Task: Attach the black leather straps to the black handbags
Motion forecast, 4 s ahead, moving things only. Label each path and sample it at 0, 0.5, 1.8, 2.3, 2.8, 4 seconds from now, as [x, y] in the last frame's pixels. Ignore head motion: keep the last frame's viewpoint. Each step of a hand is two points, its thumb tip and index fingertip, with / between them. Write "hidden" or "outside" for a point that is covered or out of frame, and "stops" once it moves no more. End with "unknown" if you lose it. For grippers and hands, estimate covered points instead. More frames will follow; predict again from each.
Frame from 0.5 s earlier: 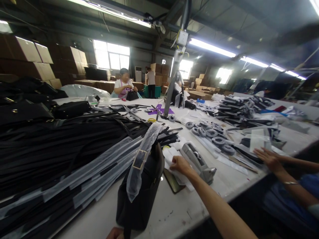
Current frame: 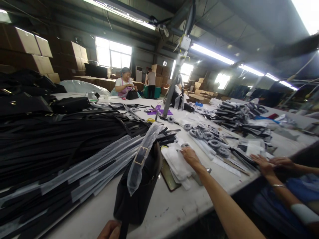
translucent protective sleeve: [178, 159] [175, 175] outside outside outside outside
right hand: [180, 150]/[181, 148] [176, 177]/[179, 182] [158, 230]/[164, 235] outside [135, 227]/[135, 232] outside

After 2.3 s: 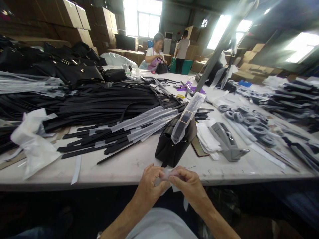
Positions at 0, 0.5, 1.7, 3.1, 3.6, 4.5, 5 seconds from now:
black handbag with buckled strap: [174, 143] [174, 143] [174, 143] [177, 137] [177, 134] [176, 137] [176, 139]
translucent protective sleeve: [167, 178] [159, 175] [144, 192] [164, 165] [162, 164] [167, 158] [166, 171]
translucent protective sleeve: [186, 199] [187, 184] [170, 184] [191, 183] [178, 165] [177, 164] [181, 162]
left hand: [168, 182]/[166, 182] [158, 173]/[154, 179] [145, 188]/[142, 192] [166, 150]/[164, 154] [166, 146]/[165, 153] [162, 164]/[167, 157] [155, 166]/[157, 168]
right hand: [169, 178]/[169, 181] [175, 163]/[173, 166] [163, 164]/[162, 168] [176, 155]/[173, 160] [171, 146]/[171, 155] [170, 144]/[172, 152] [171, 144]/[174, 152]

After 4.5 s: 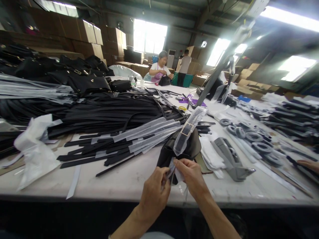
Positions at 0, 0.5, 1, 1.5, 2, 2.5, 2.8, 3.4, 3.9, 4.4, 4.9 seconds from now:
black handbag with buckled strap: [179, 151] [179, 153] [181, 156] [184, 153] [184, 154] [185, 155] [182, 156] [178, 150] stops
translucent protective sleeve: [170, 174] [170, 189] [168, 183] [172, 161] [173, 162] [173, 164] [168, 184] [170, 171] stops
translucent protective sleeve: [181, 182] [186, 180] [214, 188] [278, 206] [265, 194] [259, 203] [255, 216] [190, 197] [193, 195] [192, 206] [190, 219]
piece of clear tape: hidden hidden hidden hidden hidden [247, 171] [241, 182] [173, 167] stops
left hand: [165, 180]/[170, 173] [159, 183]/[161, 186] [179, 164]/[174, 171] [181, 165]/[173, 169] [183, 165]/[174, 170] [183, 165]/[175, 170] [179, 165]/[174, 172] [175, 167]/[172, 176] [171, 165]/[172, 175] [173, 167]/[174, 179] [173, 168]/[174, 182]
right hand: [174, 159]/[176, 168] [176, 159]/[178, 168] [199, 160]/[206, 170] [251, 173]/[249, 168] [241, 160]/[239, 163] [248, 169]/[249, 176] [237, 180]/[243, 188] [174, 166]/[180, 173] [175, 169]/[176, 173] [176, 169]/[179, 176] [177, 174]/[175, 177]

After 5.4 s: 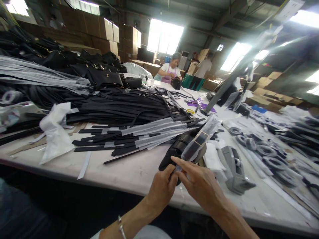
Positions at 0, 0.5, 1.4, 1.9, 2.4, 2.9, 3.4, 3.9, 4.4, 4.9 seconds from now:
black handbag with buckled strap: [181, 151] [183, 151] [184, 157] [181, 157] [192, 175] [203, 162] [209, 161] [209, 161] [209, 161] [199, 156]
translucent protective sleeve: [177, 171] [169, 181] [171, 177] [171, 177] [171, 177] hidden hidden hidden hidden hidden
translucent protective sleeve: hidden hidden hidden hidden hidden [211, 181] [222, 204] [211, 213] [186, 214] [164, 195]
left hand: [175, 173]/[179, 176] [176, 166]/[178, 176] unknown
right hand: [181, 171]/[174, 162] [190, 178]/[179, 171] [219, 148]/[217, 148] [201, 132]/[201, 131] [237, 200]/[228, 185] [205, 159]/[206, 167] [229, 178]/[218, 176] [215, 202]/[219, 183] [216, 199]/[215, 196] [188, 176]/[192, 181]

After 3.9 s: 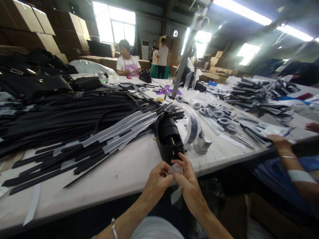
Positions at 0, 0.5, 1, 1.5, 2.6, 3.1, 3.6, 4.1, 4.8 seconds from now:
black handbag with buckled strap: [169, 140] [169, 140] [160, 139] [150, 139] stops
translucent protective sleeve: [176, 182] [156, 194] [136, 189] [135, 189] [113, 228] [139, 181] [129, 196] [129, 195] [137, 189]
left hand: [175, 175]/[170, 176] [161, 164]/[159, 164] [147, 165]/[144, 171] [139, 178]/[136, 184] [131, 201]/[134, 211] [143, 175]/[137, 181] [137, 179]/[134, 182] [133, 182]/[133, 188] [140, 182]/[140, 183]
right hand: [176, 172]/[180, 155] [182, 168]/[183, 166] [157, 160]/[162, 162] [158, 167]/[159, 169] [145, 174]/[149, 177] [148, 170]/[149, 174] [152, 169]/[154, 174] [152, 165]/[154, 168] [148, 166]/[151, 173]

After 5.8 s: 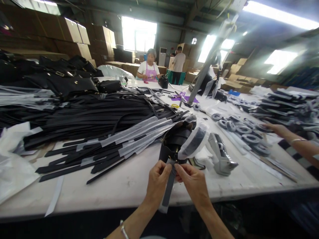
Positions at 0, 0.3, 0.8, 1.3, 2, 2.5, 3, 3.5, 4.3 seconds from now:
black handbag with buckled strap: [176, 143] [176, 142] [172, 145] [171, 149] [178, 151] [179, 152] [177, 151] [174, 147] [173, 150]
translucent protective sleeve: [168, 187] [167, 189] [168, 196] [171, 194] [172, 185] [172, 188] [171, 187] [169, 181] [170, 205]
piece of clear tape: hidden hidden hidden hidden hidden hidden [234, 173] [173, 166] [177, 172]
left hand: [172, 163]/[169, 173] [172, 163]/[170, 170] [172, 167]/[173, 171] [174, 176]/[175, 182] [180, 168]/[174, 174] [180, 170]/[174, 175] [178, 168]/[173, 175] [176, 169]/[173, 178] [177, 173]/[179, 182]
right hand: [175, 165]/[174, 171] [176, 163]/[175, 170] [172, 161]/[176, 170] [174, 160]/[177, 171] [234, 150]/[233, 154] [232, 149]/[231, 149] [227, 168]/[228, 176] [174, 166]/[181, 174] [177, 173]/[181, 181]

